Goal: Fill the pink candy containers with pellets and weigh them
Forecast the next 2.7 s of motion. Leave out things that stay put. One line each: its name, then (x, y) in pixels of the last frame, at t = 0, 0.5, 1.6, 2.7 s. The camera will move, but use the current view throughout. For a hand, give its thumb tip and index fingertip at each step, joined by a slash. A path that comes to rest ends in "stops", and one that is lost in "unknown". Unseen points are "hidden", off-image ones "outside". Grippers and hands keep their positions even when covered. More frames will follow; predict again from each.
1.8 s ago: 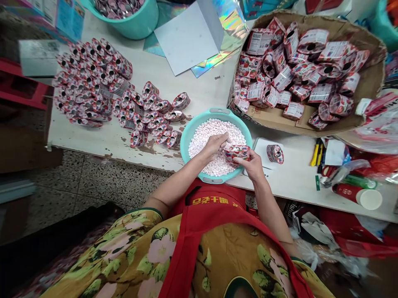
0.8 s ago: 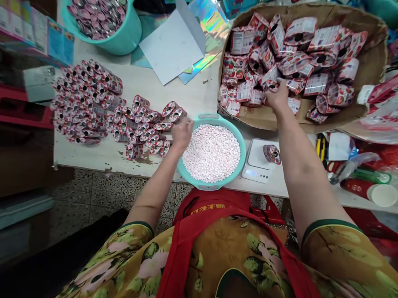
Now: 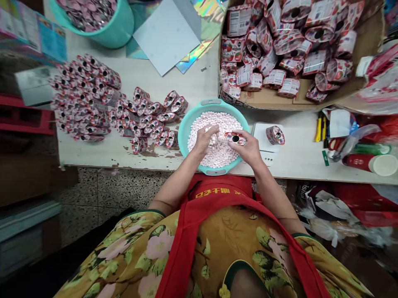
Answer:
pink strawberry-print candy container: (235, 138) (222, 140) (234, 137) (234, 142)
left hand: (219, 125)/(216, 132) (216, 116)/(213, 126) (239, 111)/(233, 126) (216, 124)/(217, 131)
right hand: (229, 143)/(231, 133) (216, 146)/(217, 138) (225, 144)/(226, 137) (227, 146)/(229, 135)

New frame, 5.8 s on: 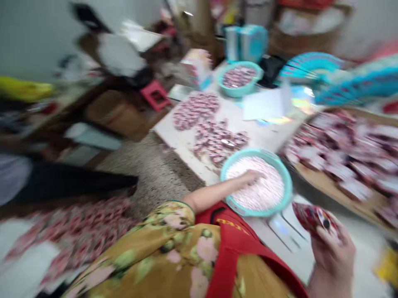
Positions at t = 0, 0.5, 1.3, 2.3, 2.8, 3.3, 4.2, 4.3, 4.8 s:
pink strawberry-print candy container: (316, 221) (353, 283) (276, 205) (265, 200) (343, 264) (342, 269) (359, 273) (363, 279) (361, 274)
left hand: (268, 175)/(264, 181) (312, 222)/(313, 226) (282, 196)/(275, 198) (263, 175)/(263, 180) (245, 170)/(246, 175) (251, 180)/(251, 181) (332, 229)/(324, 230) (330, 230)/(327, 232) (325, 209)/(314, 211)
right hand: (315, 227)/(326, 214) (362, 284)/(377, 290) (273, 209)/(277, 205) (259, 202)/(265, 197) (338, 269)/(353, 262) (345, 281)/(357, 274) (368, 282)/(376, 283) (374, 287)/(382, 289) (372, 283)/(380, 285)

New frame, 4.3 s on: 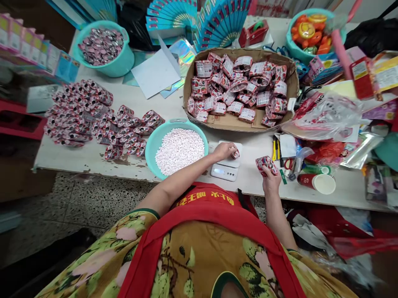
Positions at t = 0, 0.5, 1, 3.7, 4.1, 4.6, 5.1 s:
pink strawberry-print candy container: (266, 165) (265, 163) (259, 163) (233, 152) stops
left hand: (236, 150)/(236, 152) (225, 138)/(222, 144) (226, 151)/(224, 152) (147, 145)/(146, 151) (188, 139)/(189, 145) (234, 153)/(234, 151) (234, 152)/(234, 153)
right hand: (263, 166)/(269, 164) (263, 164)/(269, 162) (256, 164)/(263, 161) (235, 112)/(241, 104) (257, 165)/(258, 164) (249, 164)/(250, 164) (251, 158)/(252, 159)

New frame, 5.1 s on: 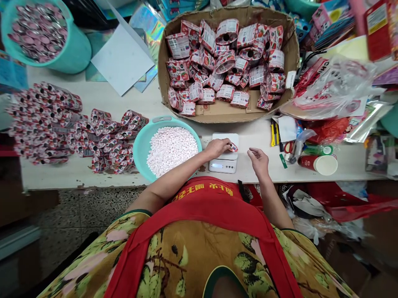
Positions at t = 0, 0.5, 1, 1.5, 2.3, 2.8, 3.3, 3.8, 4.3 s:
pink strawberry-print candy container: (232, 147) (229, 143) (123, 177) (121, 170) stops
pink strawberry-print candy container: hidden hidden hidden (226, 107) (183, 142) (178, 146) (177, 143) stops
left hand: (230, 146)/(230, 146) (225, 145)/(227, 147) (119, 182)/(124, 182) (140, 161)/(145, 159) unknown
right hand: (248, 151)/(249, 150) (257, 124)/(259, 118) unknown

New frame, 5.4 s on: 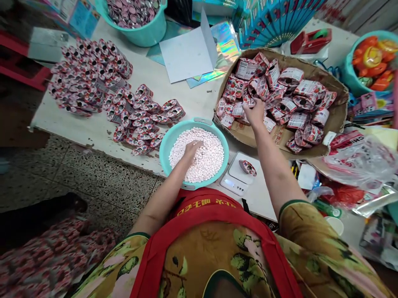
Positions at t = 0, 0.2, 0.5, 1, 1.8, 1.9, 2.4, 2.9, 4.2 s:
pink strawberry-print candy container: (250, 103) (242, 108) (256, 119) (208, 154) (200, 149) (201, 150) (203, 151) (220, 158) (280, 183)
left hand: (203, 142)/(201, 145) (190, 138)/(192, 143) (184, 137)/(188, 141) (180, 128)/(190, 133) (181, 123)/(189, 132) (183, 122)/(190, 132) (185, 122)/(195, 131) (187, 134)/(188, 138) (253, 159)/(245, 163)
right hand: (244, 108)/(253, 103) (236, 97)/(241, 104) (249, 120)/(258, 112) (199, 161)/(203, 149) (193, 155)/(195, 146) (192, 155)/(195, 146) (193, 155)/(197, 146) (214, 163)/(217, 150) (276, 182)/(282, 178)

